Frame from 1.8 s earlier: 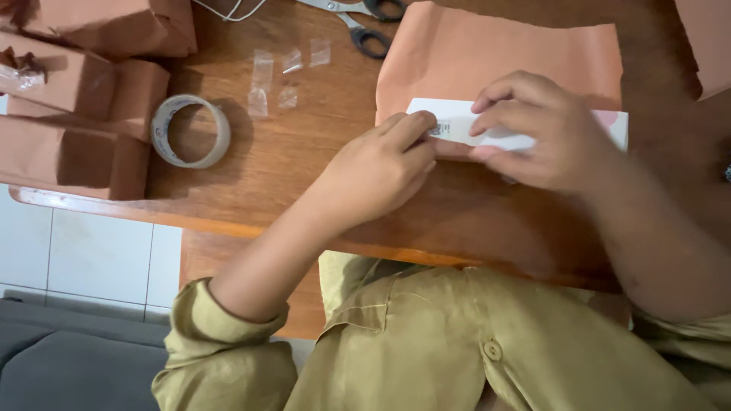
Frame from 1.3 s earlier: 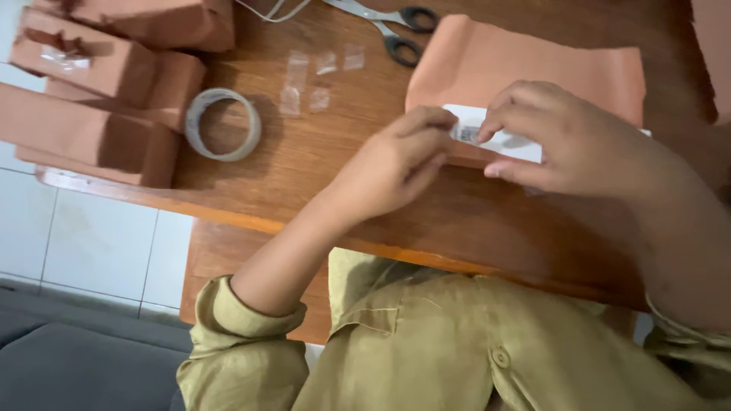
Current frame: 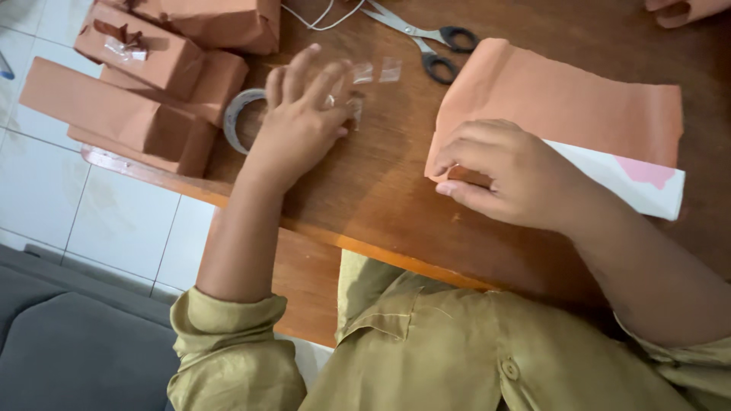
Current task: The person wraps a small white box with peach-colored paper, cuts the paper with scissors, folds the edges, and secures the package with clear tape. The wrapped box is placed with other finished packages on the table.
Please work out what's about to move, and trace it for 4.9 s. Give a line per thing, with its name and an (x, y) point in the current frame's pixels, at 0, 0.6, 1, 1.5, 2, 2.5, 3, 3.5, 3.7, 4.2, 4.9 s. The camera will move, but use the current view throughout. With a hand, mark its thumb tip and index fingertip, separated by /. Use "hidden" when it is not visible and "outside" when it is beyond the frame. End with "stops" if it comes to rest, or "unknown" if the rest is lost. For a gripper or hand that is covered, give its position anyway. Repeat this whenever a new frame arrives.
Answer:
long white and pink box: (577, 174) (577, 174) (577, 174) (577, 174) (577, 174) (577, 174) (563, 154) (535, 149) (541, 151) (550, 139) (551, 134)
peach wrapping paper sheet: (560, 123) (560, 123) (560, 123) (560, 123) (560, 123) (560, 123) (560, 114) (536, 116) (542, 113) (550, 111) (549, 109)
small piece of clear tape: (355, 112) (355, 112) (355, 112) (371, 111) (398, 115) (542, 161) (672, 188) (660, 194) (657, 185) (636, 179) hidden
left hand: (343, 131)/(348, 112) (352, 126)/(353, 120) (357, 100)/(358, 82) (366, 105)/(359, 94) (383, 120)/(379, 113) (536, 164)/(531, 159) (623, 195)/(632, 153) (577, 182)/(588, 174) (580, 186)/(589, 177) (596, 170)/(609, 158) (614, 162)/(610, 146)
right hand: (440, 189)/(445, 175) (398, 153)/(395, 147) (414, 148)/(409, 140) (421, 148)/(421, 140) (444, 148)/(449, 104) (552, 178)/(557, 165) (677, 189)/(684, 180) (648, 212)/(689, 185) (631, 194)/(684, 169) (644, 197)/(659, 182) (623, 164)/(655, 164)

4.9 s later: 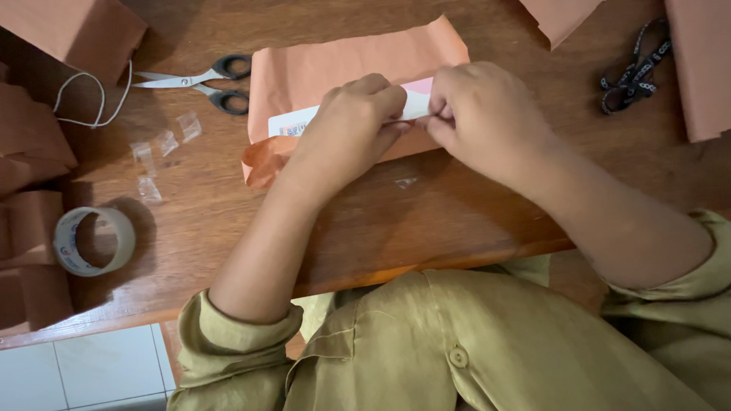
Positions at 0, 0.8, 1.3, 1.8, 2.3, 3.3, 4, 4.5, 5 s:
long white and pink box: (371, 114) (380, 115) (387, 143) (391, 115) (413, 128) hidden hidden hidden hidden
peach wrapping paper sheet: (363, 89) (368, 91) (389, 101) (402, 88) (408, 92) (423, 116) (433, 119) (440, 128) (423, 113)
left hand: (407, 128)/(391, 117) (400, 137)/(395, 112) (399, 166)/(438, 138) (394, 157)/(425, 133) (429, 160)/(453, 134) (338, 148)/(349, 133) (292, 123)/(311, 64) (292, 123)/(281, 120) (422, 151)/(448, 112)
right hand: (422, 122)/(444, 110) (423, 105)/(449, 89) (487, 72)/(493, 52) (459, 78)/(493, 41) (458, 76)/(466, 56) (471, 143)/(463, 134) (483, 145)/(477, 135) (488, 149)/(484, 140) (483, 139)/(493, 138)

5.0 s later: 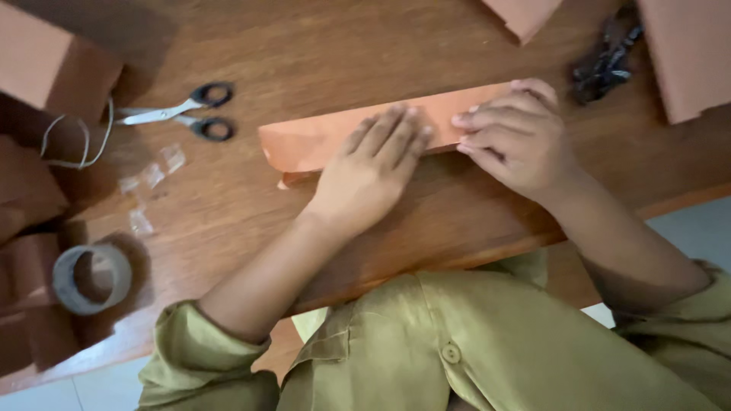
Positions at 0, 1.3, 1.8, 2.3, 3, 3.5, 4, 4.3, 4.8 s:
long white and pink box: hidden hidden hidden hidden hidden hidden hidden (354, 174) (312, 195)
peach wrapping paper sheet: (405, 123) (378, 121) (381, 115) (384, 116) (387, 118) (385, 116) (356, 188) (353, 180) (314, 198)
left hand: (404, 159)/(425, 120) (371, 152)/(372, 133) (286, 155)/(220, 129) (293, 180)/(239, 118) (264, 174)/(252, 160) (337, 146)/(334, 130) (312, 192)/(304, 175) (305, 203)/(298, 193) (309, 244)/(267, 206)
right hand: (462, 143)/(472, 142) (393, 140)/(383, 118) (401, 141)/(377, 142) (379, 145)/(383, 138) (380, 147)/(384, 140) (384, 147)/(392, 141) (355, 179)/(344, 159) (329, 179)/(321, 170) (304, 240)/(283, 195)

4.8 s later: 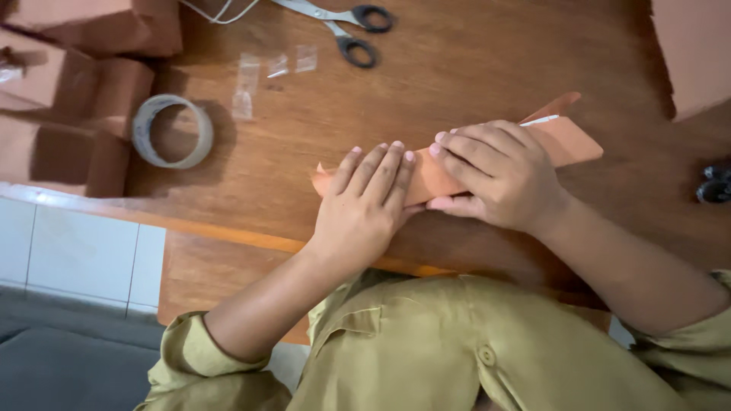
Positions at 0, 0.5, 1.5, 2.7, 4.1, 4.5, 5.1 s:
long white and pink box: (459, 162) (385, 166) hidden hidden hidden hidden hidden
peach wrapping paper sheet: (459, 166) (355, 170) (313, 155) (313, 150) (330, 155) (319, 148) (326, 150)
small piece of clear tape: (306, 58) (306, 58) (308, 146) (299, 153) (312, 156) (318, 152) (318, 152)
left hand: (419, 205)/(407, 151) (340, 206)/(324, 159) (327, 195)/(313, 160) (335, 198)/(309, 174) (334, 202)/(300, 154) (335, 200)/(305, 156) (343, 202)/(306, 170)
right hand: (427, 199)/(438, 149) (357, 92)/(351, 67) (343, 136)/(339, 138) (345, 157)/(338, 160) (350, 160)/(368, 142) (321, 112)/(330, 95) (283, 118)/(262, 122)

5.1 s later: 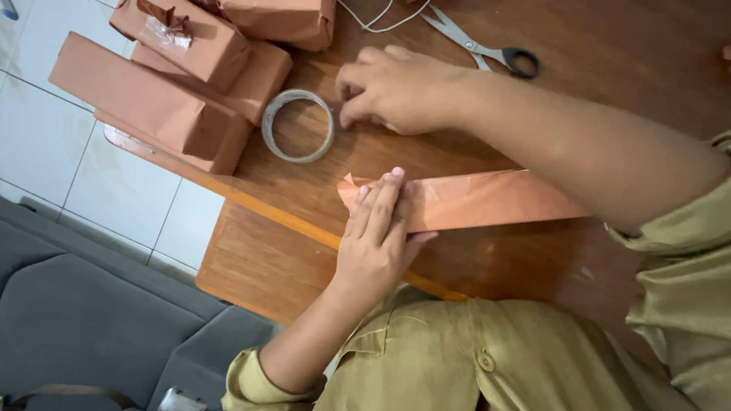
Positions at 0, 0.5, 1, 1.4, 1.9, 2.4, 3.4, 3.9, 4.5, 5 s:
small piece of clear tape: hidden hidden hidden hidden hidden hidden hidden hidden (467, 189) (602, 180)
left hand: (431, 231)/(405, 194) (428, 231)/(405, 188) (428, 230)/(405, 185) (424, 245)/(379, 180) (357, 160)/(345, 135) (387, 192)/(379, 167) (394, 199)/(391, 188) (397, 200)/(393, 187) (445, 186)/(432, 139) (544, 193)/(545, 158)
right hand: (377, 128)/(355, 128) (363, 123)/(342, 123) (375, 116)/(361, 110) (375, 117)/(388, 98) (416, 95)/(426, 68) (418, 104)/(426, 92) (401, 118)/(396, 97) (412, 96)/(415, 88) (495, 210)/(511, 214) (583, 192)/(600, 146)

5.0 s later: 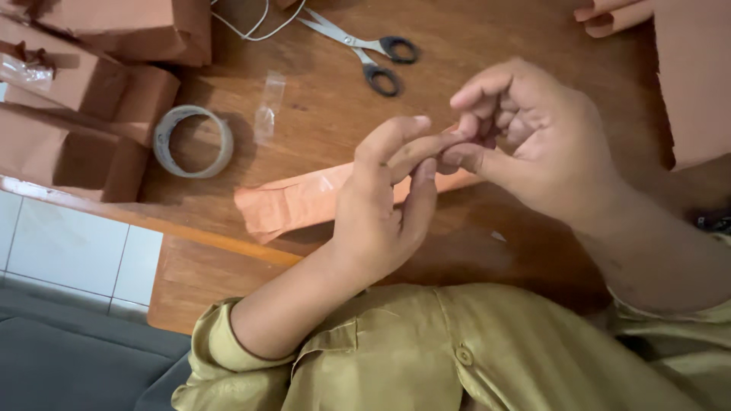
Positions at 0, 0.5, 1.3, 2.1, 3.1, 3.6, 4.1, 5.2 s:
peach wrapping paper sheet: (371, 188) (371, 188) (371, 188) (395, 195) (397, 195) (396, 197) (397, 194) (410, 159)
small piece of clear tape: (452, 138) (477, 151) (472, 163) (463, 159) (466, 181) (454, 182) (472, 179) hidden
left hand: (427, 163)/(406, 128) (479, 185)/(460, 142) (456, 165)/(443, 165) (446, 179)/(443, 167) (440, 197)/(447, 181) (443, 202)/(445, 188) (452, 207)/(454, 182) (303, 176)/(254, 141)
right hand: (463, 156)/(467, 110) (495, 156)/(501, 139) (496, 160)/(489, 148) (483, 150)/(483, 100) (493, 172)/(493, 91) (459, 182)/(457, 175) (487, 190)/(498, 177) (427, 206)/(422, 129)

